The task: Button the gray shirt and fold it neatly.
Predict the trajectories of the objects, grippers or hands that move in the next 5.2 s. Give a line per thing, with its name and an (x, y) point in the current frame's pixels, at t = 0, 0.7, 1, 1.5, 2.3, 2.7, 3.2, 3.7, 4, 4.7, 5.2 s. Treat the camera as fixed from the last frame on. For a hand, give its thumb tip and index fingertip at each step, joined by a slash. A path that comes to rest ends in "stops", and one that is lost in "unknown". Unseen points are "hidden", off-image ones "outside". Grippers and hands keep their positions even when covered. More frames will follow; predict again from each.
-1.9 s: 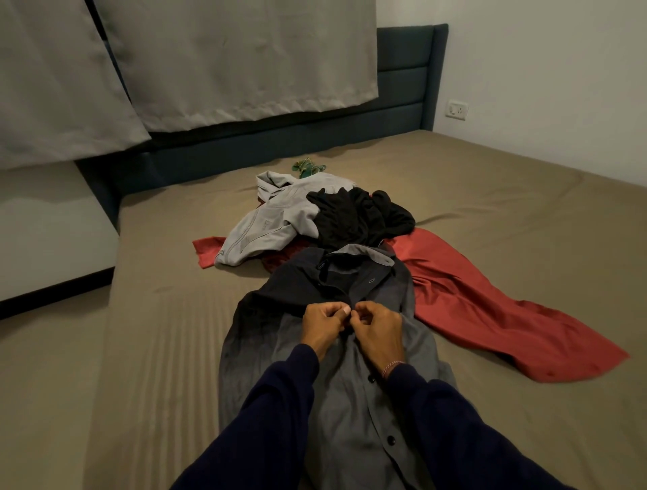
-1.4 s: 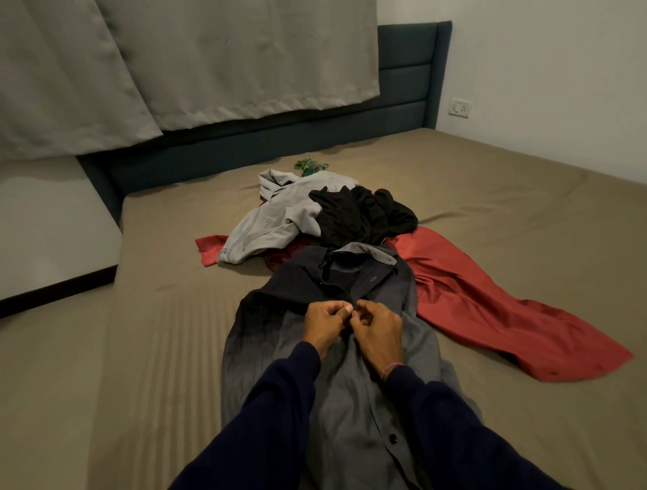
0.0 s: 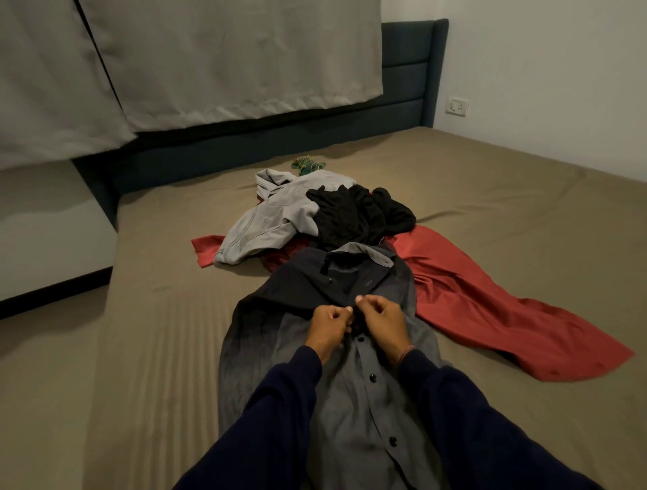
gray button-up shirt: (346, 378) (345, 368) (347, 366) (342, 368) (358, 480) outside outside outside outside outside (365, 481)
left hand: (349, 308)/(354, 321) (331, 291)/(318, 301) (333, 296)/(328, 300) (344, 280)/(347, 281) (361, 347)/(363, 353) (378, 380)/(377, 385) (374, 396)/(377, 399) (381, 401)/(384, 410) (362, 391)/(371, 413) (359, 420)/(346, 445) (367, 431)/(371, 399)
right hand: (356, 297)/(356, 309) (363, 280)/(367, 287) (363, 280)/(368, 293) (354, 275)/(366, 293) (379, 346)/(378, 360) (396, 386)/(386, 394) (397, 411)/(390, 407) (384, 416)/(387, 411) (379, 416)/(380, 409) (425, 398)/(424, 415) (413, 449)/(418, 445)

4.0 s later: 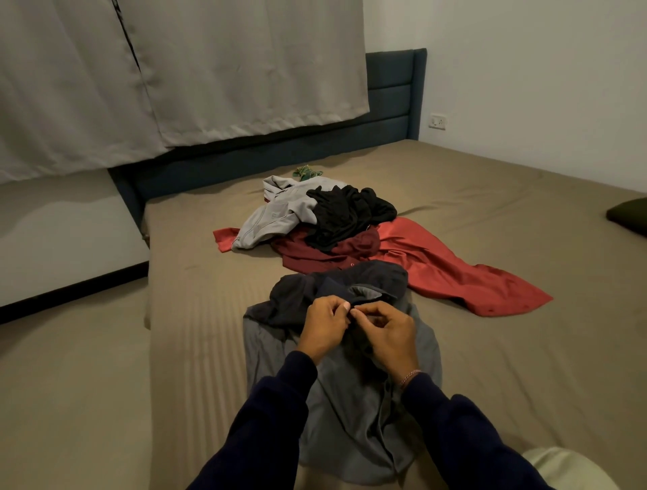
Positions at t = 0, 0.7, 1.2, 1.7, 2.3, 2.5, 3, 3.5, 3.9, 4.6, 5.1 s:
left hand: (345, 303)/(351, 316) (345, 329)/(336, 343) (352, 343)/(355, 325) (352, 328)/(344, 329) (361, 310)/(358, 307) (360, 295)/(363, 293) (357, 315)/(352, 308) (350, 314)/(350, 312) (346, 316)/(350, 316) (343, 318)/(346, 321) (341, 315)/(339, 302)
right hand: (355, 313)/(356, 310) (388, 312)/(388, 322) (381, 344)/(385, 344) (372, 334)/(374, 334) (369, 314)/(380, 314) (364, 307)/(375, 309) (358, 308)/(370, 312) (359, 314)/(367, 318) (352, 324)/(358, 313) (347, 326)/(358, 314) (346, 325)/(359, 313)

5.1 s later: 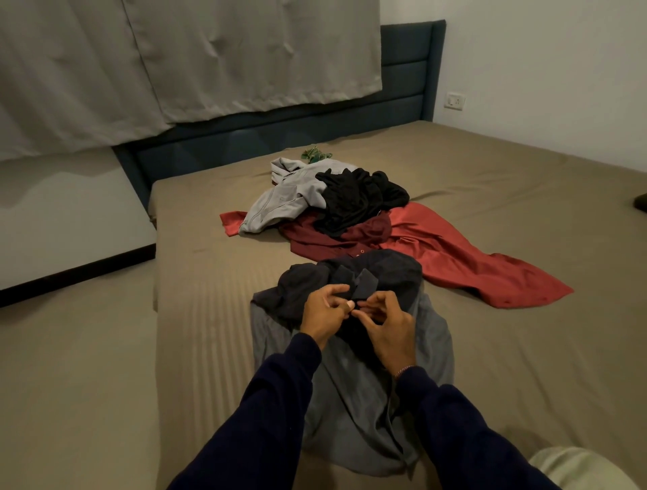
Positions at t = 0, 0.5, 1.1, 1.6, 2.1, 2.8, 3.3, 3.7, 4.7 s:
left hand: (351, 304)/(349, 291) (350, 306)/(352, 294) (353, 306)/(358, 295) (351, 308)/(333, 298) (359, 277)/(342, 292) (311, 275)/(323, 269) (318, 265)/(318, 282) (309, 275)/(322, 278) (343, 306)/(346, 309)
right hand: (356, 315)/(370, 303) (357, 316)/(377, 307) (357, 317)/(377, 299) (360, 320)/(375, 302) (354, 295)/(375, 299) (393, 273)/(380, 272) (379, 278)/(375, 278) (369, 280)/(388, 308) (396, 260)/(373, 271)

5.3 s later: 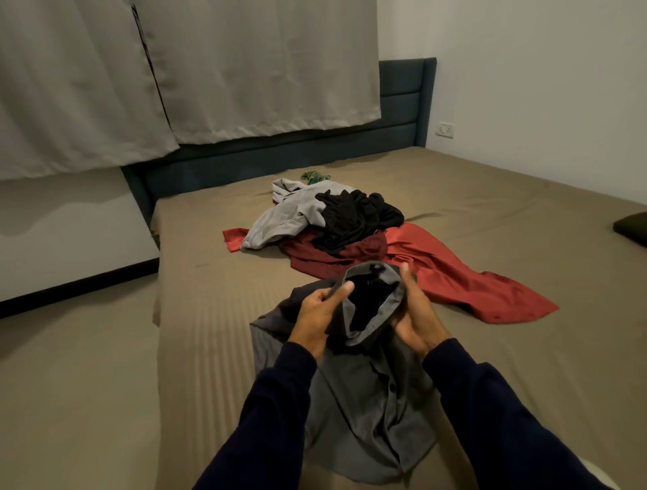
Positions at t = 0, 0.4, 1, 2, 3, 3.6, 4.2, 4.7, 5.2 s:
gray button-up shirt: (354, 372) (357, 371) (356, 362) (348, 350) (301, 151) (303, 198) (317, 199) (309, 187) (311, 199)
left hand: (352, 285)/(352, 295) (310, 293)/(309, 279) (293, 264)/(308, 258) (288, 322)/(290, 315) outside (152, 105)/(142, 95) (113, 60)/(121, 61) (127, 63)/(137, 82) (142, 98)/(147, 100)
right hand: (400, 268)/(377, 276) (400, 301)/(390, 286) (352, 281)/(331, 247) (317, 235)/(332, 217) (395, 32)/(421, 25) (420, 96)/(425, 89) (433, 69)/(438, 70) outside/(455, 58) (445, 42)/(435, 65)

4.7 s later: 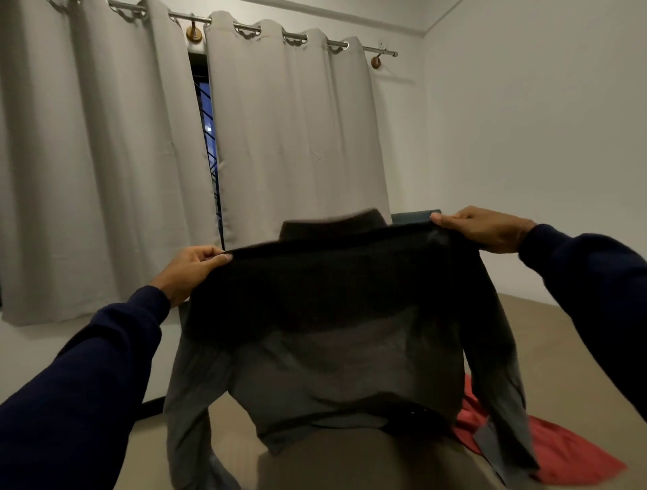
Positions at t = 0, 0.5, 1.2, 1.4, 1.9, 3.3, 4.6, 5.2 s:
gray button-up shirt: (342, 333) (343, 343) (343, 307) (350, 308) (358, 328) (365, 441) (388, 480) (369, 472)
left hand: (230, 257)/(232, 266) (233, 274)/(234, 274) (208, 186)/(205, 184) (200, 147)/(192, 148) (233, 178)/(225, 181) (301, 357)/(291, 351) (362, 439)/(359, 446) outside
right hand: (433, 217)/(436, 248) (428, 240)/(424, 248) (448, 172)/(455, 181) (466, 143)/(467, 154) (459, 176)/(466, 188) (396, 350)/(402, 344) (439, 468)/(454, 472) outside

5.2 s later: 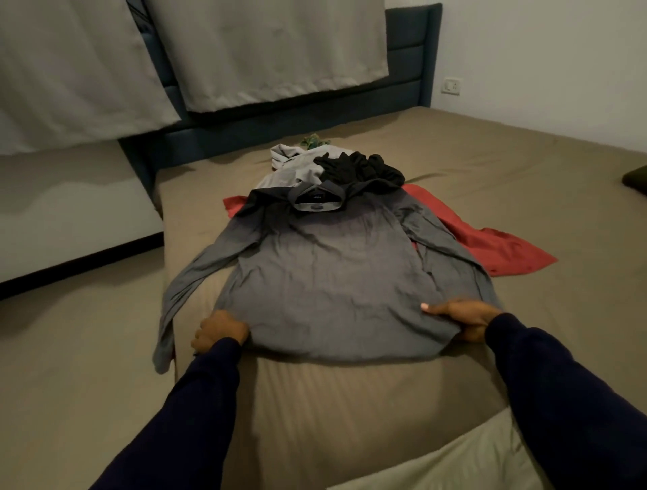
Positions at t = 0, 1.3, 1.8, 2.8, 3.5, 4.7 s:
gray button-up shirt: (334, 278) (325, 290) (327, 288) (325, 292) (330, 283) (328, 231)
left hand: (242, 327)/(223, 329) (255, 348)/(251, 340) (301, 365)/(290, 366) (308, 381)/(302, 404) (352, 349)/(331, 308) (406, 226)/(387, 201)
right hand: (418, 309)/(421, 312) (371, 345)/(375, 341) (334, 366)/(335, 366) (336, 364)/(340, 389) (384, 309)/(404, 295) (542, 168)/(543, 158)

